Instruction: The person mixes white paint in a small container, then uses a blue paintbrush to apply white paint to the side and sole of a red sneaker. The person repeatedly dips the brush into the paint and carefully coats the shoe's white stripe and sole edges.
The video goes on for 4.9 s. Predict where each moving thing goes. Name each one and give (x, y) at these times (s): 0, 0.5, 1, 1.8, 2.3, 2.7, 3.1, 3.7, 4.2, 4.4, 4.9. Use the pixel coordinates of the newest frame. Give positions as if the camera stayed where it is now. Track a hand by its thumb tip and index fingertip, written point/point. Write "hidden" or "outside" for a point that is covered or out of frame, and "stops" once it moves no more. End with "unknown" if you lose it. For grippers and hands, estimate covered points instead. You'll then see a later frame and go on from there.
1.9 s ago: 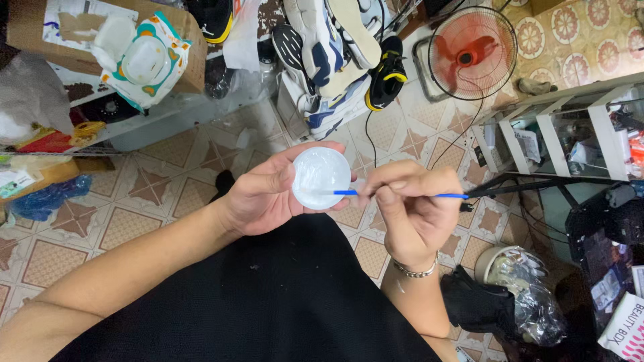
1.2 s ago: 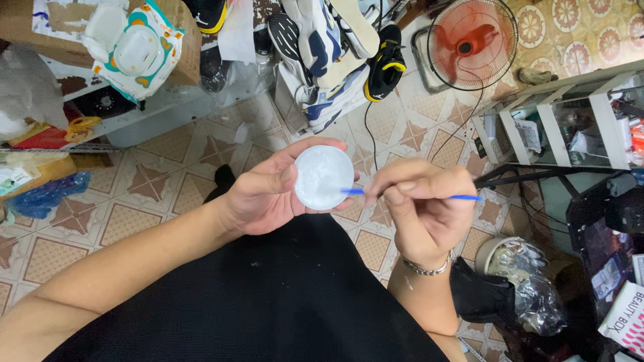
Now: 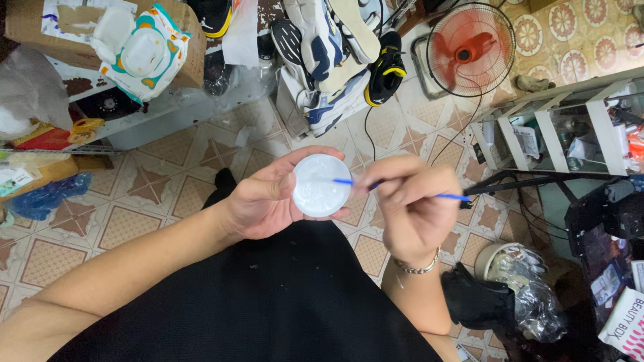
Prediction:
blue paintbrush: (390, 188) (413, 185) (408, 183) (401, 184) (384, 194) (404, 186) (388, 188) (400, 188) (400, 188) (386, 192) (398, 192)
right hand: (387, 185)/(407, 192) (402, 182)/(418, 191) (394, 181)/(410, 188) (396, 181)/(413, 186) (384, 189)/(401, 194) (393, 183)/(410, 189) (382, 186)/(399, 191) (386, 182)/(403, 190) (386, 181)/(402, 188) (381, 184)/(397, 193) (383, 187)/(408, 190)

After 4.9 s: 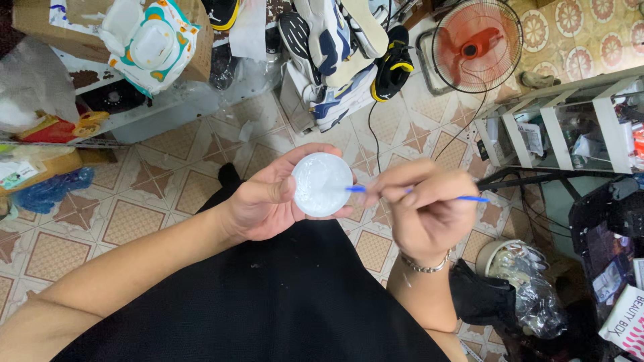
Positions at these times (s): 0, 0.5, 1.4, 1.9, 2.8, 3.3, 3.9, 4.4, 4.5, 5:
small round white paint container: (322, 184) (321, 185) (319, 184) (317, 178) (319, 180) (316, 179) (313, 179) (301, 178) (296, 177) (279, 171)
blue paintbrush: (406, 193) (414, 189) (411, 201) (404, 206) (411, 197) (400, 197) (390, 198) (376, 202) (359, 205) (338, 203)
left hand: (289, 183)/(334, 151) (290, 180)/(334, 151) (290, 179)/(336, 151) (287, 172)/(331, 148) (288, 173)/(332, 148) (286, 174)/(331, 148) (280, 172)/(328, 147) (266, 170)/(317, 145) (260, 173)/(312, 146) (243, 164)/(298, 139)
right hand: (391, 188)/(416, 191) (400, 180)/(422, 189) (390, 190)/(409, 202) (390, 193)/(406, 205) (387, 190)/(411, 196) (378, 186)/(406, 193) (377, 189)/(394, 197) (364, 191)/(377, 202) (346, 200)/(360, 211) (325, 197)/(341, 207)

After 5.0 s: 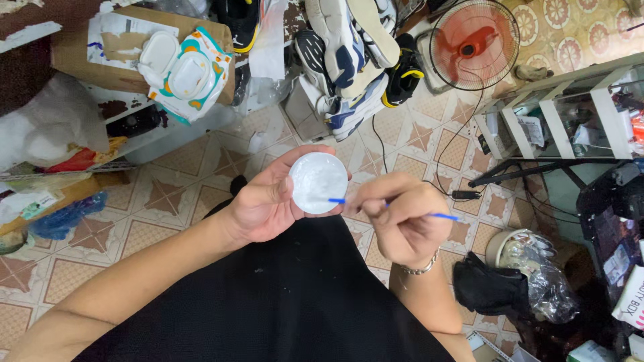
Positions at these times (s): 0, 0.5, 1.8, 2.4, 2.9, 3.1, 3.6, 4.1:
small round white paint container: (318, 182) (298, 180) (280, 174) (174, 71) outside outside outside outside
blue paintbrush: (384, 208) (364, 209) (376, 218) (392, 196) (404, 193) (407, 194) (409, 188) (420, 188)
left hand: (288, 179)/(330, 149) (264, 175)/(308, 147) (255, 197)/(278, 141) (190, 104)/(133, 12) outside outside outside outside
right hand: (372, 204)/(388, 212) (351, 203)/(363, 216) (368, 213)/(385, 227) (402, 194)/(411, 205) (416, 192)/(421, 206) (420, 192)/(422, 208) (422, 186)/(425, 202) (433, 185)/(435, 200)

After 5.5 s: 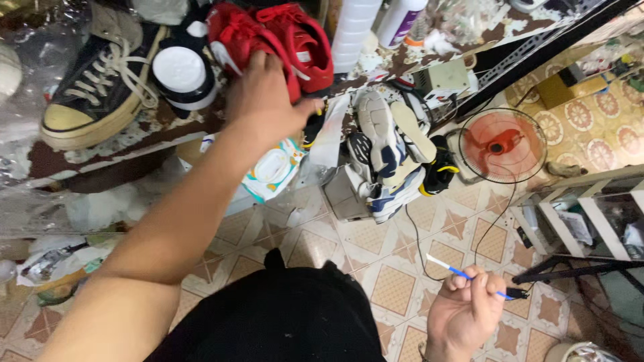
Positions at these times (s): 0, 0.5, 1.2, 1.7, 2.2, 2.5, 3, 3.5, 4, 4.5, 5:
blue paintbrush: (469, 278) (506, 262) (496, 213) (442, 234) (383, 290) (380, 296) (353, 223) (236, 104) (249, 104) (283, 138) (321, 306)
red sneaker with white stripe: (250, 48) (244, 46) (351, 219) (325, 244) (289, 265) (284, 270) (234, 289) (171, 269) (161, 250) (180, 246) (235, 259)
left hand: (321, 104)/(284, 66) (277, 35)/(244, 37) (342, 271)/(322, 203) (291, 273)/(309, 238) (254, 299)/(273, 280) (249, 295)/(274, 276) (205, 290)/(234, 276) (131, 283)/(176, 259) (118, 261)/(162, 249) (145, 256)/(156, 265) (196, 278)/(220, 275)
right hand: (481, 279)/(488, 291) (519, 263)/(523, 271) (510, 212)/(513, 211) (456, 231)/(462, 232) (389, 292)/(402, 295) (388, 300)/(404, 301) (358, 218)/(373, 220) (233, 102)/(240, 102) (243, 99)/(251, 102) (292, 141)/(302, 141) (323, 302)/(343, 314)

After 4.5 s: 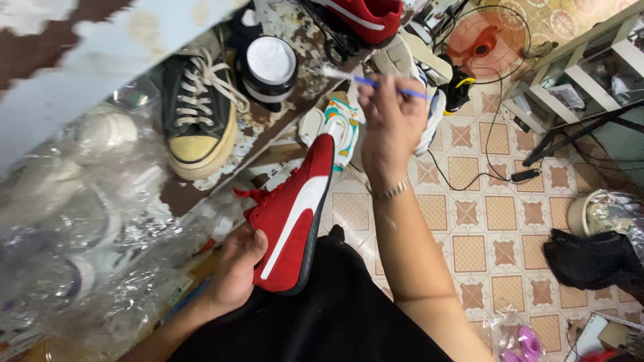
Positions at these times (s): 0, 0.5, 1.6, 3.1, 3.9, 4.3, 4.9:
blue paintbrush: (376, 84) (466, 217) (490, 235) (495, 230) (478, 257) (485, 249) (484, 257)
red sneaker with white stripe: (290, 219) (363, 206) (388, 204) (385, 208) stops
left hand: (257, 238)/(267, 245) (338, 233)/(346, 229) (370, 251)/(372, 240) (359, 247)/(366, 236) (364, 248)/(369, 239) (365, 251)/(367, 241) (371, 255)/(370, 246)
right hand: (390, 83)/(396, 82) (469, 212)/(489, 216) (487, 226)/(513, 232) (487, 225)/(512, 235) (453, 248)/(488, 259) (472, 240)/(500, 253) (470, 248)/(500, 259)

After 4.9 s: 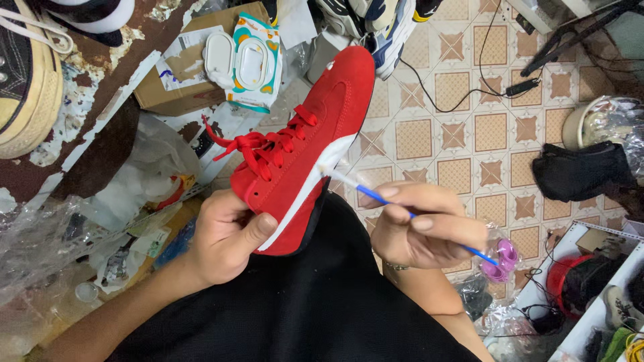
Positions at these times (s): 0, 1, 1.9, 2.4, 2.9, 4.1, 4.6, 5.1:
blue paintbrush: (409, 213) (423, 206) (414, 205) (422, 197) (418, 204) (418, 192) (414, 193) (409, 195)
left hand: (273, 220)/(284, 205) (276, 225)/(281, 209) (269, 219)/(283, 204) (266, 218)/(280, 201) (259, 214)/(278, 194) (253, 210)/(276, 195) (247, 202)/(274, 184) (244, 200)/(273, 181)
right hand: (392, 203)/(428, 213) (414, 187)/(449, 209) (397, 196)/(430, 212) (408, 181)/(437, 202) (405, 194)/(435, 211) (409, 182)/(436, 201) (407, 182)/(434, 201) (396, 184)/(424, 198)

